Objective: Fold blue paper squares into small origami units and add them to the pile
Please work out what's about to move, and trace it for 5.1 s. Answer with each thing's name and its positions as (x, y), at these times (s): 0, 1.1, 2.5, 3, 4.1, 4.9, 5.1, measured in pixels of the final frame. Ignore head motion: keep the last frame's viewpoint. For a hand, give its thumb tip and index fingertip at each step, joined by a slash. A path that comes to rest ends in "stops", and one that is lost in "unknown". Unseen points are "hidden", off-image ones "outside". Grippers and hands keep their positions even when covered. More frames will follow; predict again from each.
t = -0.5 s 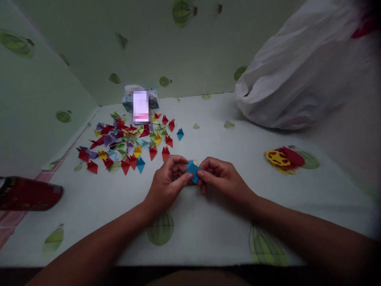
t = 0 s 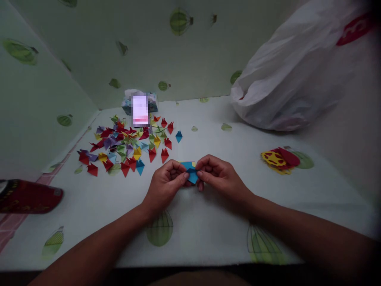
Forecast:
right hand: (195, 173)/(198, 172) (193, 172)/(198, 180) (194, 170)/(198, 181) (191, 177)/(199, 184) (194, 172)/(198, 172) stops

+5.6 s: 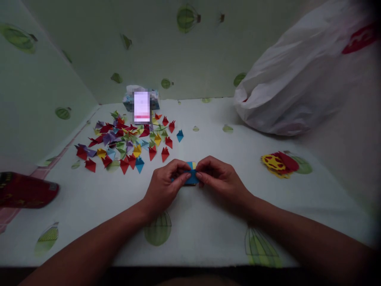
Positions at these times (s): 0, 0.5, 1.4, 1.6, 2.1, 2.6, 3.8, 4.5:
folded blue origami paper: (192, 176) (192, 179) (193, 186) (193, 186) (192, 184) (191, 182) (193, 176) (193, 177)
left hand: (189, 174)/(190, 171) (191, 176)/(190, 178) (191, 181)/(189, 184) (191, 182)/(190, 184) (195, 180)/(192, 170) (194, 177)/(188, 171) (193, 172)/(186, 181) (195, 176)/(187, 184)
right hand: (195, 175)/(198, 174) (196, 176)/(198, 178) (197, 180)/(199, 184) (197, 180)/(199, 185) (196, 179)/(199, 178) (198, 172)/(197, 175) (193, 171)/(199, 185) (195, 175)/(203, 187)

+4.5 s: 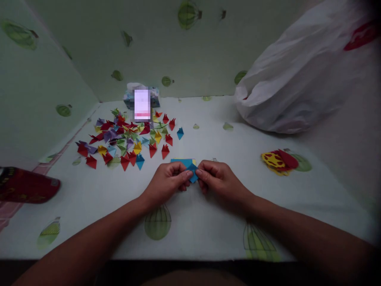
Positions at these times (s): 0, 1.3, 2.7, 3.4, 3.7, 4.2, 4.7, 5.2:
left hand: (195, 172)/(187, 180) (195, 170)/(187, 166) (198, 175)/(192, 175) (192, 169)/(192, 173) (192, 166)/(192, 171) (191, 166)/(190, 168) (192, 170)/(192, 171) (191, 168)/(193, 170)
right hand: (194, 171)/(203, 183) (197, 168)/(197, 165) (196, 171)/(198, 175) (200, 172)/(189, 175) (199, 172)/(188, 172) (197, 166)/(197, 170) (194, 171)/(196, 173) (194, 172)/(196, 173)

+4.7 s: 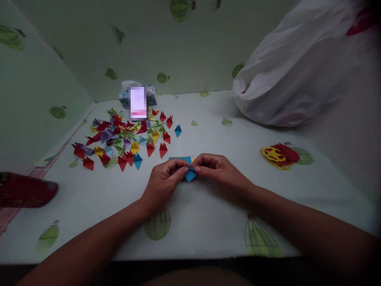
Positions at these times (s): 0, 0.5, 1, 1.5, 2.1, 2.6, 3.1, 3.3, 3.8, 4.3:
left hand: (190, 168)/(191, 169) (189, 166)/(191, 168) (192, 169)/(190, 170) (190, 166)/(191, 171) (190, 167)/(189, 170) (190, 165)/(187, 168) (194, 167)/(189, 168) (197, 172)/(191, 167) (194, 169)/(190, 171) (192, 169)/(190, 170)

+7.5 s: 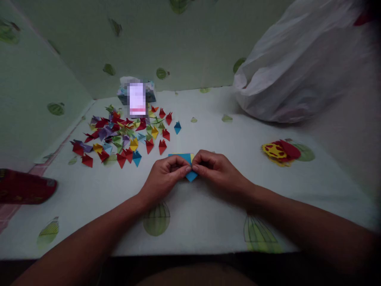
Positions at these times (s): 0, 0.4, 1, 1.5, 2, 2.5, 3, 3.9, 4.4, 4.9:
folded blue origami paper: (191, 175) (189, 168) (188, 165) (189, 170) (189, 171) (189, 171) (189, 172) (191, 174) (190, 169) (190, 170)
left hand: (196, 168)/(190, 170) (186, 163)/(185, 166) (185, 160)/(183, 163) (192, 164)/(188, 168) (191, 166)/(187, 169) (191, 165)/(187, 169) (192, 165)/(188, 169) (192, 168)/(190, 169) (189, 161)/(186, 165) (190, 164)/(185, 168)

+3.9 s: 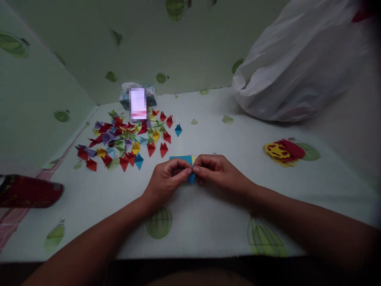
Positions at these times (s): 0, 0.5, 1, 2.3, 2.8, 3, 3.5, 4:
folded blue origami paper: (192, 176) (191, 171) (191, 172) (190, 171) (194, 164) (193, 164) (192, 165) (189, 170)
left hand: (193, 170)/(191, 171) (190, 163)/(187, 167) (190, 166)/(186, 170) (189, 163)/(190, 166) (194, 171)/(192, 169) (192, 167)/(190, 168) (190, 162)/(187, 166) (190, 165)/(187, 163)
right hand: (192, 169)/(198, 176) (194, 163)/(200, 172) (194, 165)/(200, 174) (191, 168)/(197, 170) (195, 161)/(201, 166) (194, 162)/(201, 166) (193, 164)/(200, 168) (192, 168)/(197, 173)

